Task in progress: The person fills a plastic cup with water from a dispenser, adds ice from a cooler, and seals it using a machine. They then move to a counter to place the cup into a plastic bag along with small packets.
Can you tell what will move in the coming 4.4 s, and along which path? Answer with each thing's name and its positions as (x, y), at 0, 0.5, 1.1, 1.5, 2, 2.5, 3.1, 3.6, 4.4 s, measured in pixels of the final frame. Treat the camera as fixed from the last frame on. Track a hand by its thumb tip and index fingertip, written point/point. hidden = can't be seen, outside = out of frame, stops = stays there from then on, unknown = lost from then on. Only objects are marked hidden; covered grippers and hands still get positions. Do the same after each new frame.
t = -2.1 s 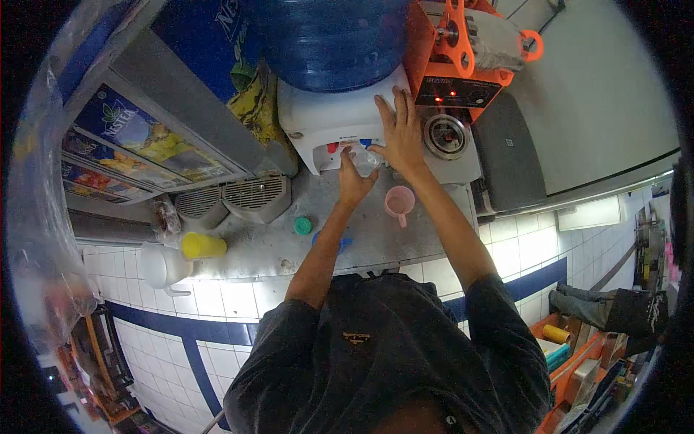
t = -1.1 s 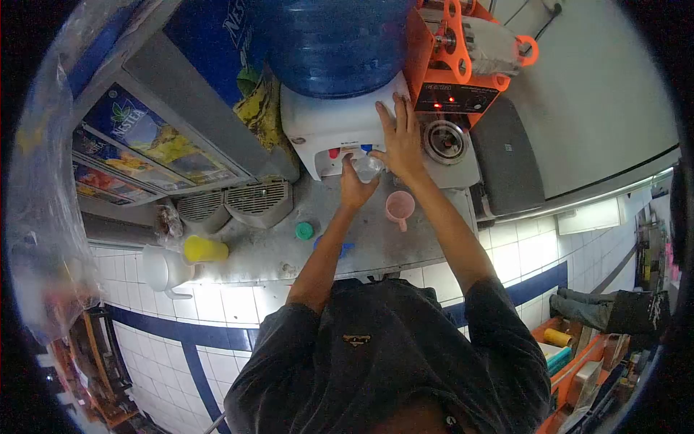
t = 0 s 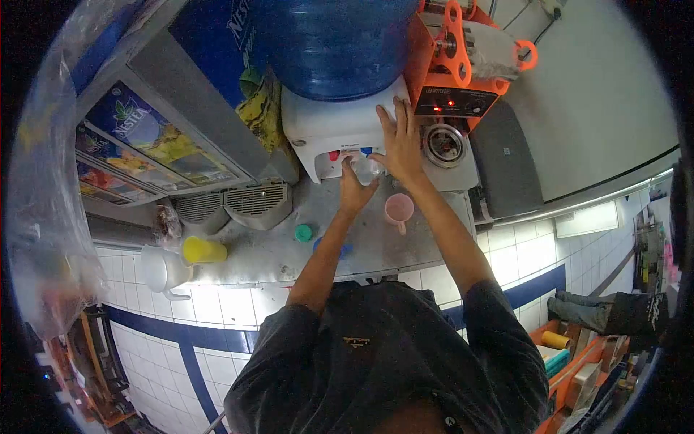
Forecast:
clear plastic cup: (365, 169) (366, 169) (363, 178) (333, 270) outside outside outside outside outside
left hand: (376, 176)/(350, 153) (375, 175)/(352, 153) (372, 182)/(342, 162) (348, 276)/(298, 271) outside outside outside outside outside
right hand: (372, 152)/(381, 103) (371, 153)/(379, 103) (388, 152)/(388, 111) (362, 267)/(350, 234) outside outside outside (149, 392)/(148, 389) outside

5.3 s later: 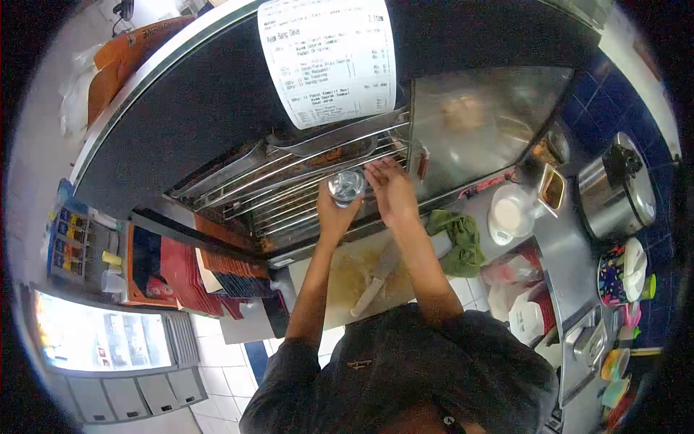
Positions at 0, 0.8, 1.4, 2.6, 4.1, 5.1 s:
clear plastic cup: (346, 187) hidden hidden (251, 399) (118, 246) (106, 205)
left hand: (360, 193)/(340, 175) (363, 155)/(354, 142) (367, 151)/(356, 138) (254, 408)/(245, 380) (117, 248)/(112, 241) (108, 201)/(105, 209)
right hand: (385, 162)/(381, 157) (383, 159)/(382, 149) (381, 160)/(382, 151) (279, 299)/(275, 296) (120, 238)/(124, 240) (100, 195)/(101, 195)

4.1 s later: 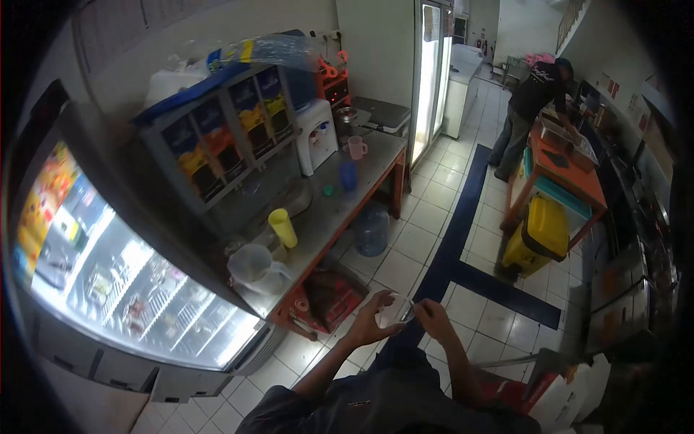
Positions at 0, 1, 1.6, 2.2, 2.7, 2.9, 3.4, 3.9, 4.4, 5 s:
clear plastic cup: (395, 311) (329, 140) stops
left hand: (401, 324)/(388, 288) (337, 138)/(320, 140) stops
right hand: (414, 304)/(416, 311) (333, 118)/(333, 119) (328, 124)/(331, 128) (328, 126)/(328, 130) (327, 132)/(335, 132) (327, 130)/(333, 125) (327, 129)/(329, 116) stops

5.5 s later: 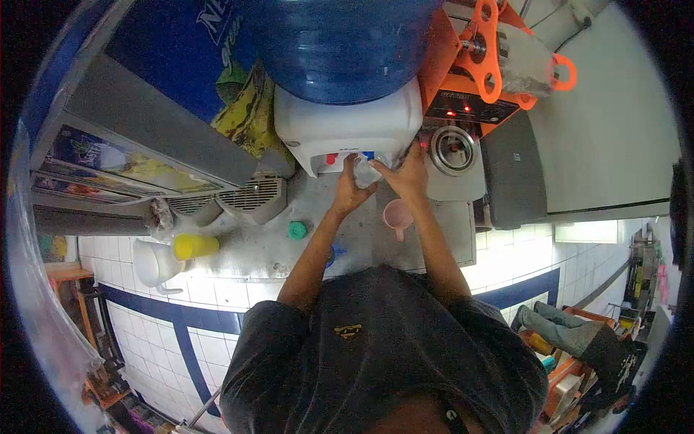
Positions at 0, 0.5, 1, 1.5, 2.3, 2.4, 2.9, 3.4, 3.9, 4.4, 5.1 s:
clear plastic cup: (365, 171) (366, 172) (366, 171) (366, 172) (367, 172) (366, 171) (367, 171) (356, 215) (227, 387) (175, 414) (148, 420)
left hand: (376, 182)/(354, 151) (377, 182)/(356, 151) (377, 181)/(356, 150) (377, 182)/(356, 150) (378, 182)/(357, 152) (379, 182)/(356, 152) (378, 182)/(356, 152) (362, 230)/(321, 203) (244, 393)/(204, 381) (179, 412)/(168, 412) (148, 417)/(151, 422)
right hand: (373, 161)/(410, 136) (373, 160)/(409, 138) (375, 159)/(412, 138) (374, 160)/(412, 136) (373, 161)/(410, 138) (374, 160)/(412, 136) (378, 163)/(412, 138) (369, 233)/(371, 189) (239, 404)/(214, 368) (165, 413)/(146, 410) outside

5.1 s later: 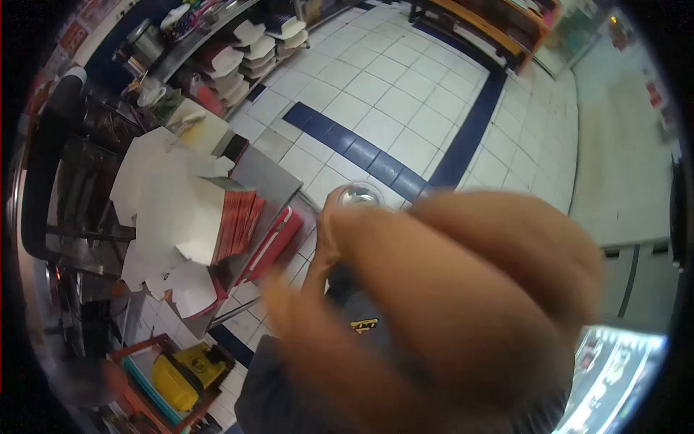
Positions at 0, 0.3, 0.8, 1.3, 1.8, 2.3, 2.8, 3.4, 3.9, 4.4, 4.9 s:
clear plastic cup: (361, 199) (306, 102) (217, 79) (146, 120) (126, 140) (118, 158) hidden hidden (141, 128) (238, 68) (349, 184)
left hand: (372, 231)/(352, 196) (322, 109)/(293, 92) (227, 72)/(204, 83) (154, 110)/(139, 128) (131, 132)/(119, 148) (116, 152)/(113, 162) (116, 163)/(115, 172) (116, 159)/(115, 168) (138, 122)/(140, 134) (234, 58)/(230, 94) (343, 174)/(358, 208)
right hand: (323, 292)/(329, 274) (331, 38)/(332, 33) (225, 29)/(220, 31) (114, 122)/(113, 132) (111, 129)/(109, 133) (107, 126)/(104, 130) (107, 126)/(106, 132) (107, 127)/(105, 132) (109, 125)/(108, 126) (177, 111)/(177, 118) (318, 205)/(325, 205)

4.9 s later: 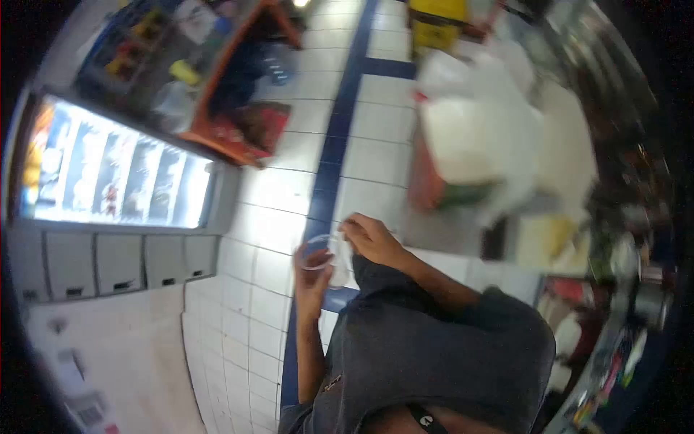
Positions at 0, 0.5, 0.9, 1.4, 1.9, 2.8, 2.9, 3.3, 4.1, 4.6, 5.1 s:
clear plastic cup: (323, 258) (261, 129) (211, 58) (200, 14) (201, 16) (204, 17) stops
left hand: (332, 265)/(307, 239) (262, 133)/(250, 114) (214, 58)/(204, 50) (207, 11)/(194, 15) (206, 13)/(193, 20) (209, 13)/(197, 20) (209, 14)/(197, 20) (209, 14)/(196, 20) (209, 14)/(196, 19) (211, 13)/(198, 20) (213, 14)/(199, 25)
right hand: (344, 225)/(341, 228) (276, 116)/(276, 117) (221, 47)/(223, 47) outside outside (201, 12)/(204, 13) (201, 12)/(205, 13) (199, 10)/(204, 12) (200, 12)/(203, 14) outside/(202, 1) (205, 22)/(208, 24)

